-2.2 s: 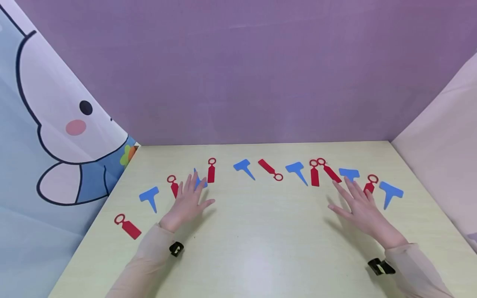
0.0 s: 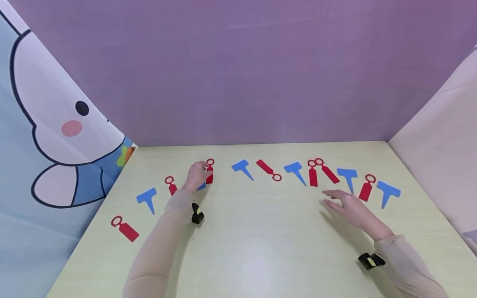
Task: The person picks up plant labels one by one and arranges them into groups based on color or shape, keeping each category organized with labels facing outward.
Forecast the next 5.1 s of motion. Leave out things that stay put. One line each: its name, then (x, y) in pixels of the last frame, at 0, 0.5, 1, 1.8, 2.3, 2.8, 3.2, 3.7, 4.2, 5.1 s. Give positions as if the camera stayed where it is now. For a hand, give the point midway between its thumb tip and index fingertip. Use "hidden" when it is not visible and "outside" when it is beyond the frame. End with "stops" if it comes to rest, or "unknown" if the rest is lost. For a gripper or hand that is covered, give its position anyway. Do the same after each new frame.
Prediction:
red ring-top plant label: (210, 172) (210, 172) (210, 172) (211, 172) (211, 172) (212, 172) (213, 172) (216, 175) (219, 178) (224, 195)
left hand: (209, 170) (210, 170) (209, 170) (211, 171) (210, 170) (211, 171) (211, 170) (213, 171) (214, 176) (221, 192)

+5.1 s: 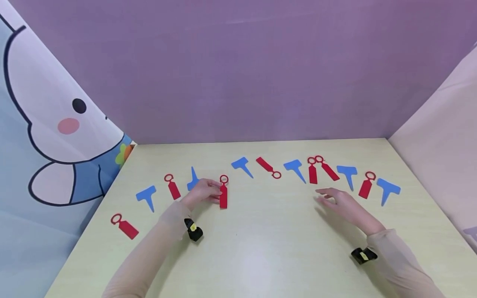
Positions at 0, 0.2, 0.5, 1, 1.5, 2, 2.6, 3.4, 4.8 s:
red ring-top plant label: (224, 193) (225, 196) (225, 197) (229, 197) (236, 198) (243, 197) stops
left hand: (220, 190) (221, 192) (222, 193) (225, 193) (232, 194) (240, 193) (240, 194) (247, 196) unknown
right hand: (316, 196) (316, 196) (315, 196) (316, 196) (315, 196) (315, 196) (314, 196) (306, 191) (275, 168)

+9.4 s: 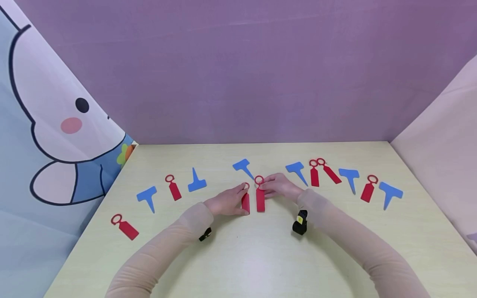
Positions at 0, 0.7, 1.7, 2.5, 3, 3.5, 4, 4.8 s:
right hand: (259, 187) (257, 190) (257, 191) (258, 191) (266, 188) (276, 182) (288, 178) (312, 172)

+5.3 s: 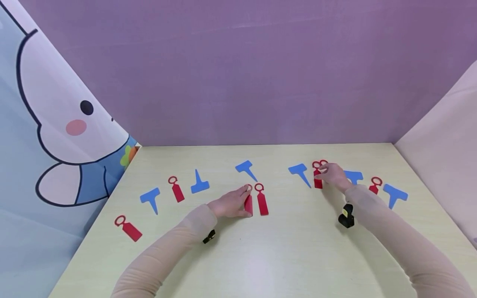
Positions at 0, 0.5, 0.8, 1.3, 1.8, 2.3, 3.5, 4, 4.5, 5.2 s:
red ring-top plant label: (317, 175) (318, 175) (317, 176) (318, 175) (314, 174) (314, 174) (317, 173) (314, 173) (306, 176) (292, 184)
right hand: (316, 174) (316, 175) (316, 175) (316, 175) (315, 175) (313, 175) (315, 172) (313, 172) (305, 175) (292, 182)

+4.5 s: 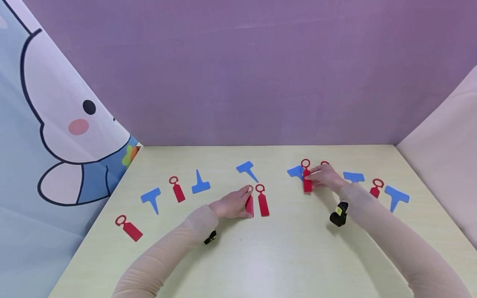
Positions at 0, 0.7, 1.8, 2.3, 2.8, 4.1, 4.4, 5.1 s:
red ring-top plant label: (307, 177) (293, 185) (278, 196) (276, 198) stops
right hand: (306, 176) (293, 183) (279, 193) (276, 196) (275, 197) (277, 196) (278, 194) (290, 188)

